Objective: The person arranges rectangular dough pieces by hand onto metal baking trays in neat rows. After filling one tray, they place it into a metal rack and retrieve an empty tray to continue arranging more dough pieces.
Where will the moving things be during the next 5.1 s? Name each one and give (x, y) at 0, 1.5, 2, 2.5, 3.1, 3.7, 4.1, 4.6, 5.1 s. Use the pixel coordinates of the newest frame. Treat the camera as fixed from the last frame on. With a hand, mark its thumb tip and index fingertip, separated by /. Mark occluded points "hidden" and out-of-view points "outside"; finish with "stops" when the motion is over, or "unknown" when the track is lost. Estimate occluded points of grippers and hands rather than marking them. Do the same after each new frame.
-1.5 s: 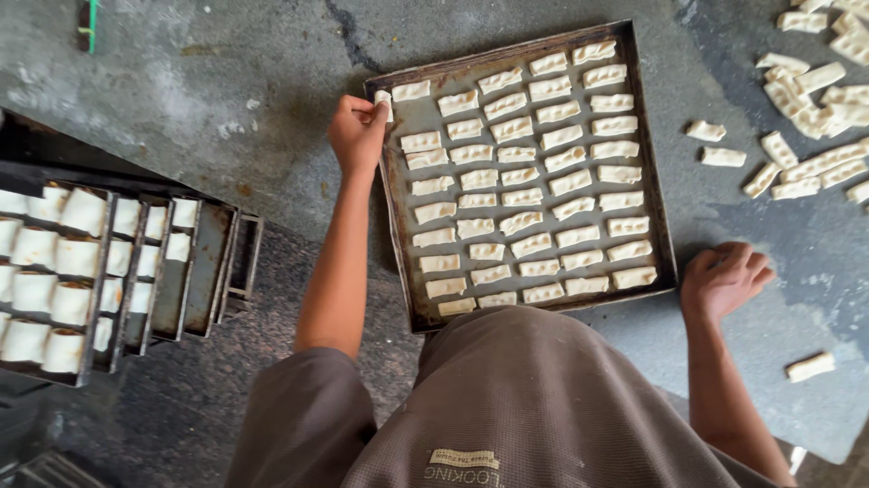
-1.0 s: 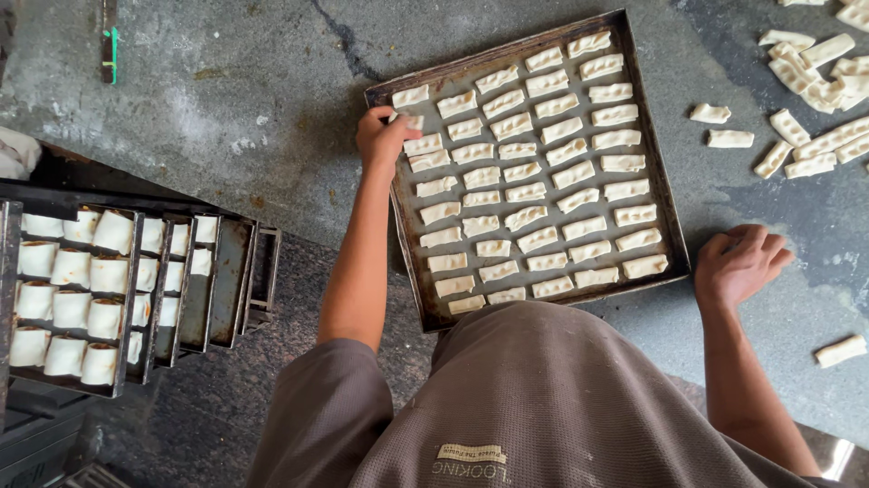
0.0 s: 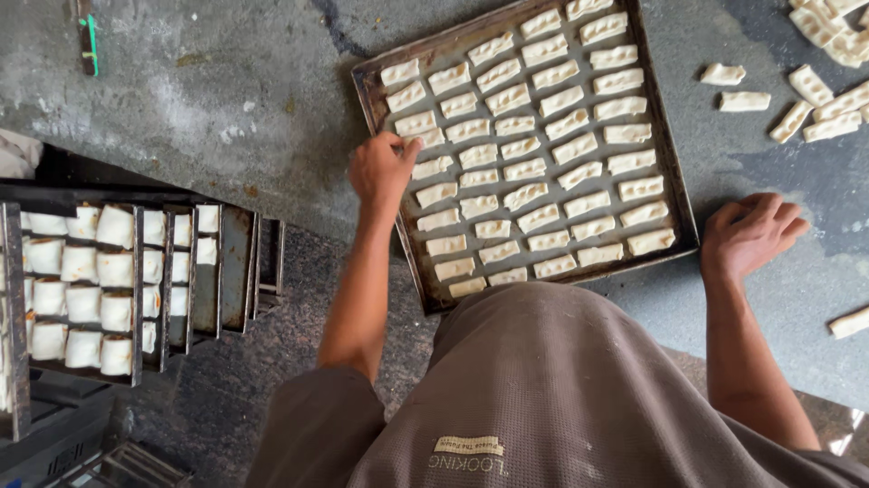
metal baking tray filled with dough pieces: (524, 144) (535, 170) (535, 170) (441, 163) (396, 220) (263, 354) (174, 322) (134, 285) (107, 273)
rectangular dough piece: (406, 96) (406, 96) (406, 96) (323, 134) (285, 164) (173, 393) (107, 363) (90, 331) hidden
left hand: (417, 139)/(400, 146) (409, 176)/(398, 168) (423, 218)/(402, 202) (384, 277)/(401, 297) (314, 329)/(350, 332) (291, 484)/(319, 470) (207, 435)/(242, 429) (136, 397)/(173, 391) (85, 390)/(105, 378)
right hand: (744, 222)/(747, 213) (750, 223)/(752, 212) (747, 214)/(751, 208) (612, 166)/(628, 159) (562, 153)/(583, 174) (331, 231)/(349, 224) (215, 218)/(235, 211) (149, 191)/(171, 184) (86, 177)/(108, 174)

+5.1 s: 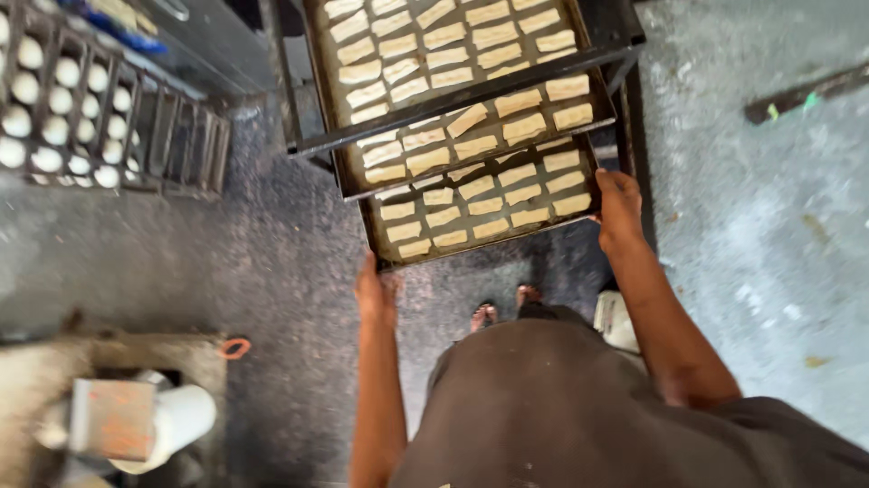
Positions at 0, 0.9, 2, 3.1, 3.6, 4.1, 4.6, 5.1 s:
metal baking tray filled with dough pieces: (478, 197) (454, 155) stops
empty rust-spotted metal baking tray: (474, 217) (474, 217) (474, 217) (477, 216) (472, 215) (470, 259) (445, 351) (461, 426)
left hand: (370, 254)/(383, 257) (370, 187)/(341, 185) (389, 232)/(386, 236) (455, 222)/(449, 234) (451, 214)/(442, 222) (456, 307)/(449, 304) (427, 396)/(423, 400) outside
right hand: (602, 173)/(601, 177) (603, 136)/(620, 120) (521, 131)/(523, 61) (565, 52)/(599, 7) unknown

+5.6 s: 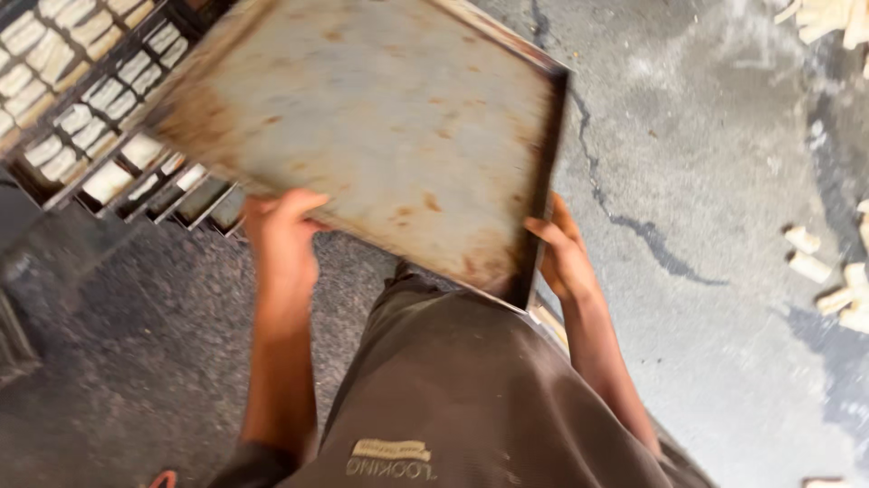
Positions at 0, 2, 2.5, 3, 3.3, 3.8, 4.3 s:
empty rust-spotted metal baking tray: (380, 129) (543, 112) stops
left hand: (311, 197)/(308, 180) (373, 16)/outside (371, 2)/outside (376, 13)/outside (374, 10)/outside (375, 8)/outside (379, 21)/(358, 10)

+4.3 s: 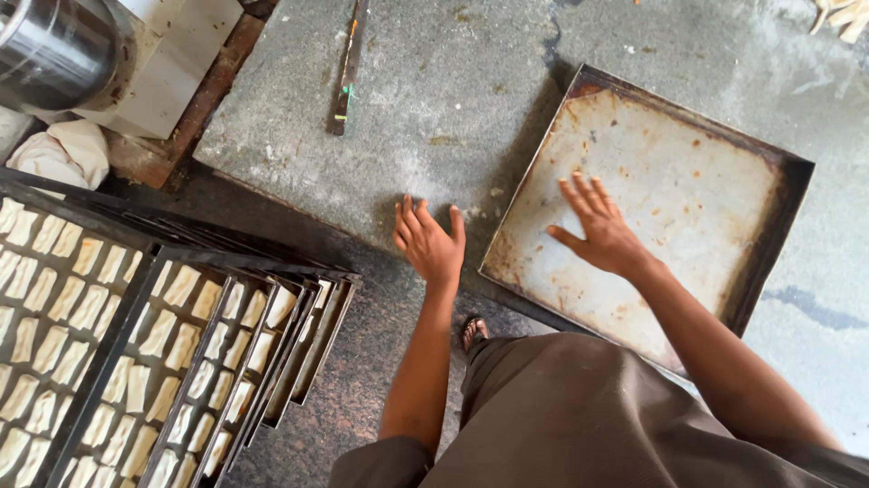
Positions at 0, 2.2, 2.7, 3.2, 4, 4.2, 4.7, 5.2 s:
empty rust-spotted metal baking tray: (649, 217) (649, 217) (649, 217) (649, 217) (649, 217) (749, 245) (719, 250) (694, 226)
left hand: (452, 207)/(421, 200) (372, 113)/(357, 102) (375, 111)/(362, 101) (375, 113)/(361, 103) (667, 264)/(639, 260) (701, 318)/(671, 313) (675, 341)/(649, 340) (636, 328)/(606, 324)

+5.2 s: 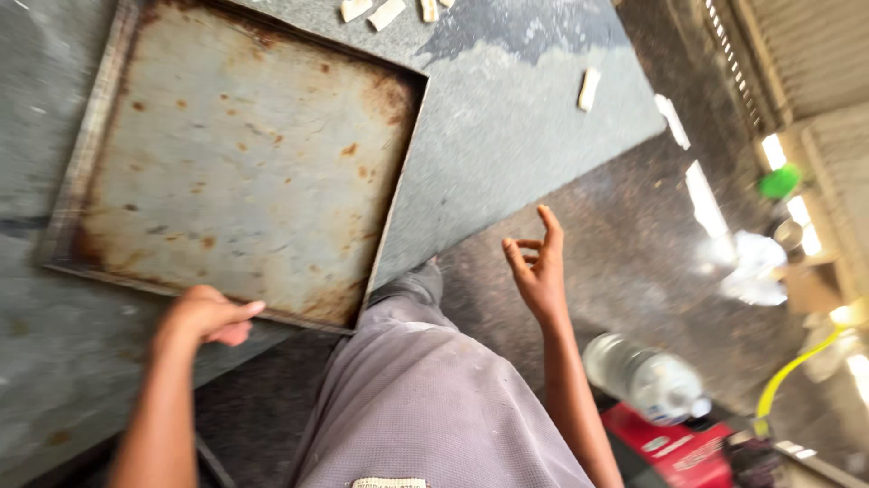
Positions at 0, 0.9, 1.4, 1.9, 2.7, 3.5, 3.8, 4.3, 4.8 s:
empty rust-spotted metal baking tray: (238, 160) (264, 188) (367, 225) (442, 181) (499, 172) (545, 156) stops
rectangular dough piece: (588, 89) (588, 89) (588, 89) (588, 89) (607, 91) (641, 228) (612, 213) (628, 201) (630, 210)
left hand: (257, 306)/(239, 325) (356, 290)/(334, 316) (502, 290)/(486, 311) (554, 250)/(544, 273) (616, 213)/(605, 245) (652, 221)/(644, 229) (625, 219)/(617, 226) (625, 201)/(618, 213) (626, 131)/(610, 148)
right hand: (504, 240)/(542, 204) (600, 72)/(596, 51) (627, 80)/(611, 63) (620, 55)/(603, 44) (628, 77)/(625, 73) (638, 118)/(621, 122) (622, 33)/(606, 31) outside outside

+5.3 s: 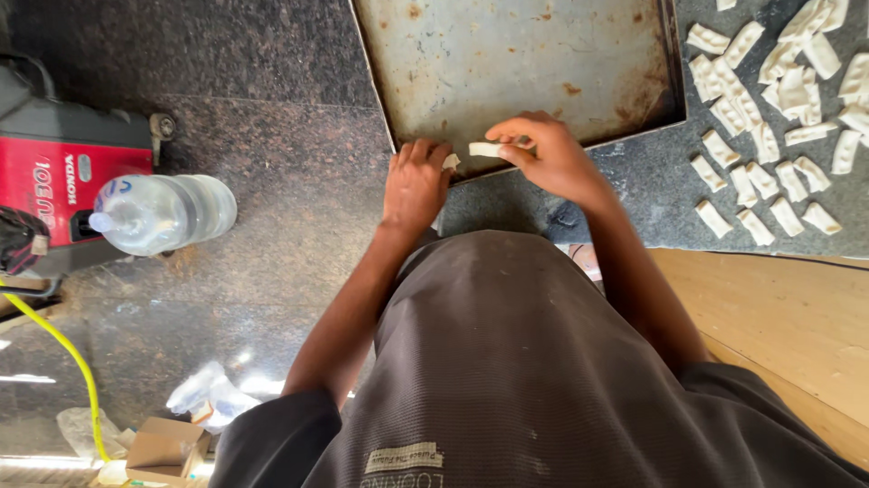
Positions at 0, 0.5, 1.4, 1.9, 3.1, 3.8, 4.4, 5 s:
rectangular dough piece: (713, 218) (713, 218) (676, 191) (650, 172) (523, 152) stops
rectangular dough piece: (707, 172) (707, 172) (707, 172) (707, 172) (704, 175) (568, 141) stops
rectangular dough piece: (720, 148) (720, 148) (720, 148) (720, 148) (720, 148) (720, 148) (720, 150) (623, 137)
left hand: (452, 173)/(451, 149) (464, 162)/(461, 148) (499, 165)/(477, 124) (479, 164)/(453, 119) (511, 156)/(505, 147) (506, 147)/(509, 138) (549, 153)/(561, 137) (466, 150)/(465, 133)
right hand: (501, 152)/(492, 137) (493, 157)/(487, 144) (708, 212)/(709, 202) (656, 179)/(651, 169) (707, 188)/(719, 175) (595, 137)/(598, 122) (717, 163)/(740, 147) (637, 136)/(631, 131)

